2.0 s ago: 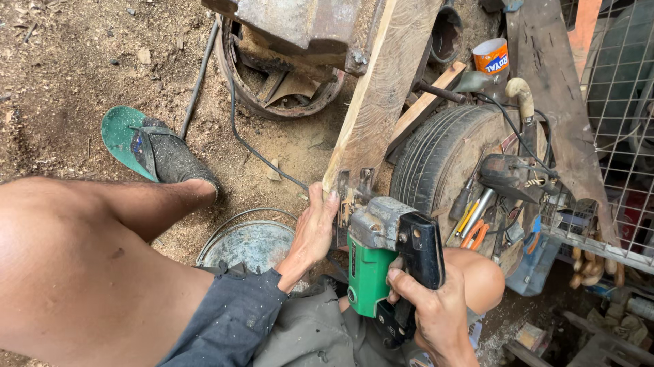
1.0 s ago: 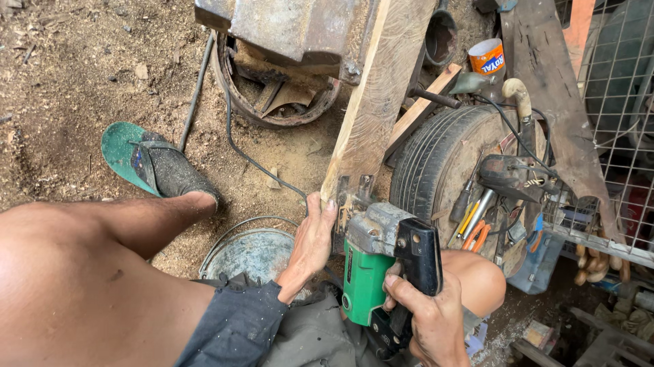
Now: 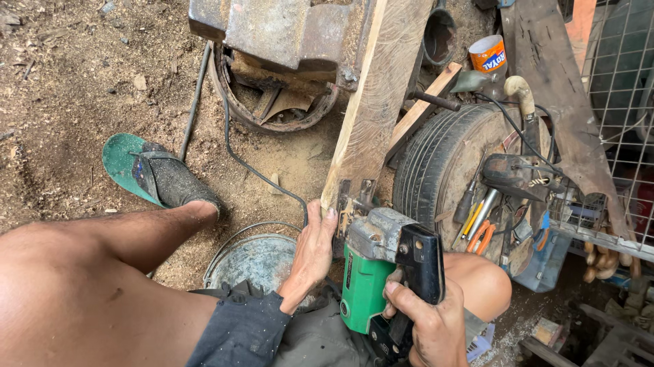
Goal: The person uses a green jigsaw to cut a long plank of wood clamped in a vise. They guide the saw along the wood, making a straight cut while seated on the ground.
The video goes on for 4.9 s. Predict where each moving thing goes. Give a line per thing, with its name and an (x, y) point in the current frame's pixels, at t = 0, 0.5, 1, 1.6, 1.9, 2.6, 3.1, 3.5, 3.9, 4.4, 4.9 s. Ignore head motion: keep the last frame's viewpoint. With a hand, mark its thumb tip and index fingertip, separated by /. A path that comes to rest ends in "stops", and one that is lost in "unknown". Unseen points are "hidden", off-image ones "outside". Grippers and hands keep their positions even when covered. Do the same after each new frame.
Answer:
left hand: (330, 208)/(328, 204) (329, 208)/(328, 201) (335, 211)/(316, 189) (336, 211)/(320, 194) (336, 209)/(323, 195) (338, 211)/(326, 199) stops

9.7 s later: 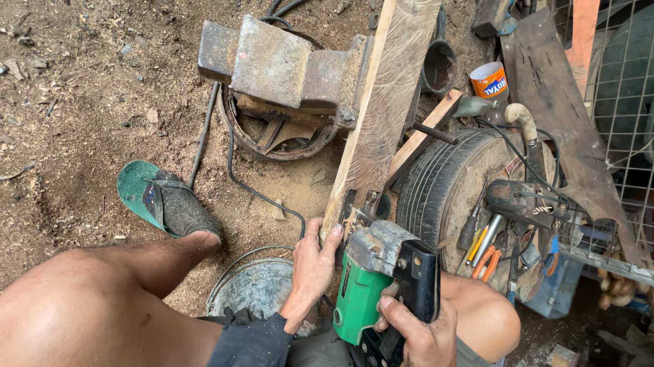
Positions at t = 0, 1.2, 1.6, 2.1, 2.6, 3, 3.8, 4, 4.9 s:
left hand: (338, 227)/(330, 225) (339, 225)/(329, 223) (338, 225)/(330, 225) (344, 232)/(321, 211) (341, 234)/(325, 215) stops

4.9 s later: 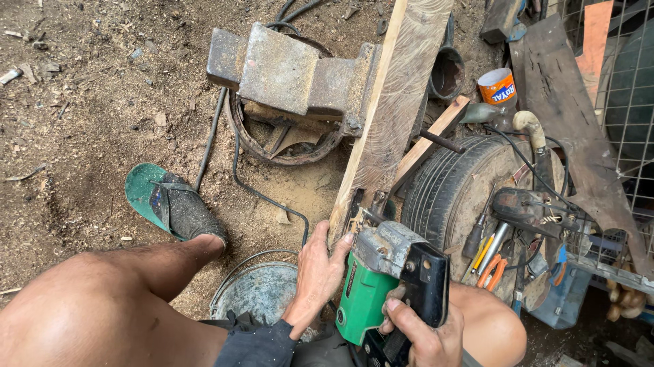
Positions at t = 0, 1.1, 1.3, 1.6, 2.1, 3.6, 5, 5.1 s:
green jigsaw with black handle: (389, 281) (389, 278) (388, 278) (389, 276) (393, 279) (388, 273) (390, 266) (390, 266)
right hand: (397, 304)/(395, 295) (396, 300)/(396, 289) (396, 299)/(395, 291) (392, 298)/(391, 292) (394, 299)/(393, 292) (391, 296)/(390, 291) (394, 291)/(392, 286) (395, 291)/(393, 286)

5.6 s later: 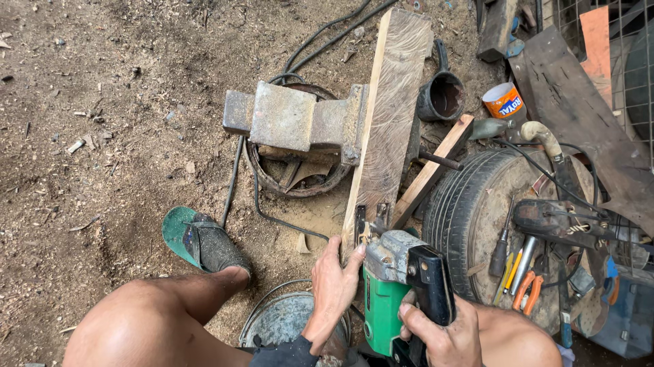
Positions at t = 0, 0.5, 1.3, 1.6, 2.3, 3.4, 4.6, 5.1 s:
green jigsaw with black handle: (401, 284) (404, 282) (405, 280) (419, 287) (476, 366) (404, 361) (402, 360) (401, 356)
left hand: (362, 246)/(345, 239) (362, 250)/(341, 237) (363, 251)/(338, 232) (349, 249)/(346, 242) (351, 267)/(344, 249) (350, 261)/(345, 255) stops
right hand: (407, 309)/(406, 304) (412, 306)/(413, 301) (412, 306)/(413, 301) (429, 307)/(427, 296) outside outside stops

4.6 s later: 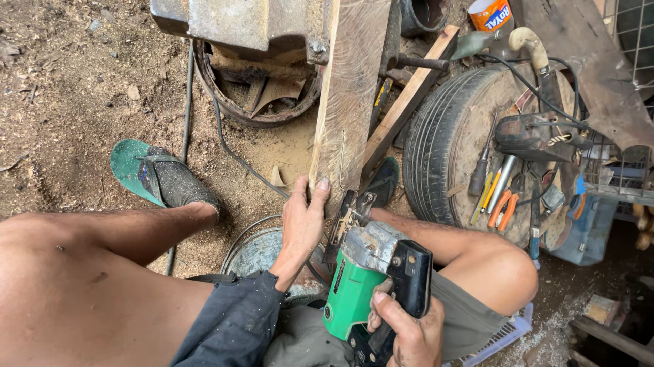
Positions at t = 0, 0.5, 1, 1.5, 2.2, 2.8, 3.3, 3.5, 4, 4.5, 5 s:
left hand: (325, 180)/(310, 176) (324, 180)/(314, 178) (325, 182)/(315, 182) (325, 181)/(315, 181) (346, 208)/(318, 178) (347, 205)/(316, 178) stops
right hand: (382, 296)/(381, 289) (380, 294)/(380, 287) (381, 292)/(380, 284) (378, 294)/(378, 285) (382, 293)/(380, 286) (386, 293)/(382, 285) (384, 291)/(382, 282) (384, 290)/(382, 281) (385, 289)/(383, 280) stops

